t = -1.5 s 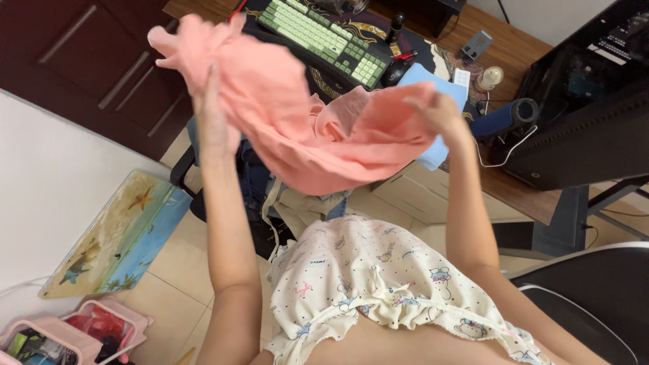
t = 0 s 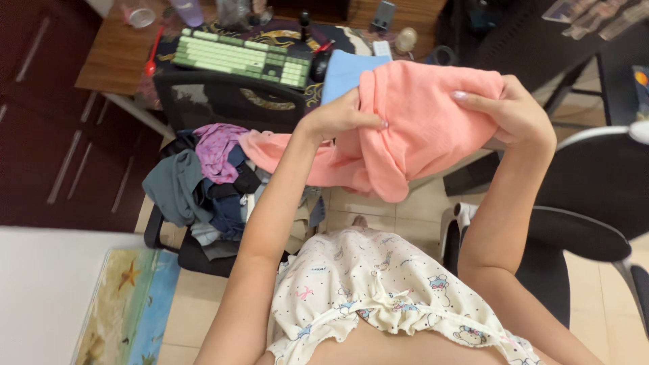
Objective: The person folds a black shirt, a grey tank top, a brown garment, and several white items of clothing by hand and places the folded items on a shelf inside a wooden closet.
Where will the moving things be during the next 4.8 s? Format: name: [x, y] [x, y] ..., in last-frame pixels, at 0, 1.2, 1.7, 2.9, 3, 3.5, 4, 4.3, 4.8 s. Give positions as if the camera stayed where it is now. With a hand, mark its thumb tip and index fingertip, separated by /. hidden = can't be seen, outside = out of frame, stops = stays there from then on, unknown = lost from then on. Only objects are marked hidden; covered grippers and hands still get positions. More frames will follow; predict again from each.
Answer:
salmon pink garment: [416, 124] [457, 155] [439, 150] [423, 151] [421, 152] [427, 164] [432, 186] [381, 207] [389, 208]
left hand: [383, 125]/[395, 89] [446, 123]/[442, 105] [424, 118]/[425, 77] [393, 113]/[399, 101] [396, 112]/[399, 103] [442, 116]/[440, 105] [329, 194]/[344, 197] [333, 202]/[351, 196] [359, 191]/[375, 182]
right hand: [459, 96]/[453, 89] [498, 140]/[488, 120] [487, 137]/[481, 129] [485, 123]/[485, 100] [485, 122]/[481, 110] [449, 141]/[452, 127] [410, 147]/[410, 147] [365, 231]/[359, 233] [395, 167]/[384, 169]

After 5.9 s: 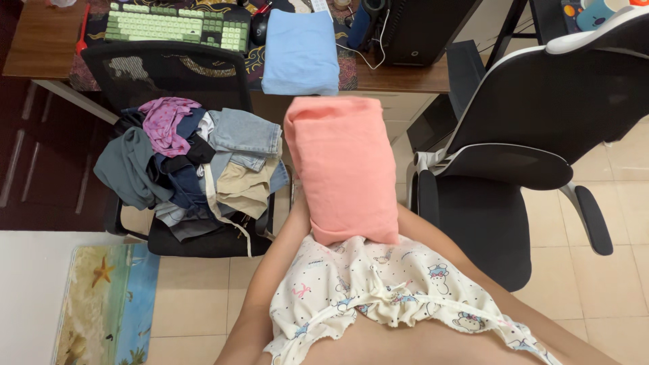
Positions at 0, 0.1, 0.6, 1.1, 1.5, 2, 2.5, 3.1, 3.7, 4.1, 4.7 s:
salmon pink garment: [343, 169] [343, 172] [326, 160] [318, 57] [328, 44] [325, 29] [310, 52] stops
dark grey-green garment: [129, 167] [129, 167] [129, 167] [129, 167] [129, 167] [129, 167] [129, 167] [129, 167] [130, 163] [136, 179] [184, 133]
left hand: [352, 162]/[352, 156] [318, 152]/[329, 144] [309, 149]/[302, 139] [295, 39]/[289, 41] [315, 38]/[294, 18] [324, 29]/[314, 7] [257, 103]/[246, 89] [171, 181]/[154, 181] [155, 163]/[149, 160] [116, 140]/[120, 134] [197, 156]/[180, 137]
right hand: [331, 170]/[322, 171] [331, 167]/[319, 170] [331, 125]/[307, 133] [341, 46]/[339, 39] [350, 50]/[368, 30] [320, 16]/[317, 1] [267, 43]/[271, 17] [212, 149]/[203, 142] [203, 135]/[195, 128] [170, 163]/[136, 124] [137, 45]/[128, 43]

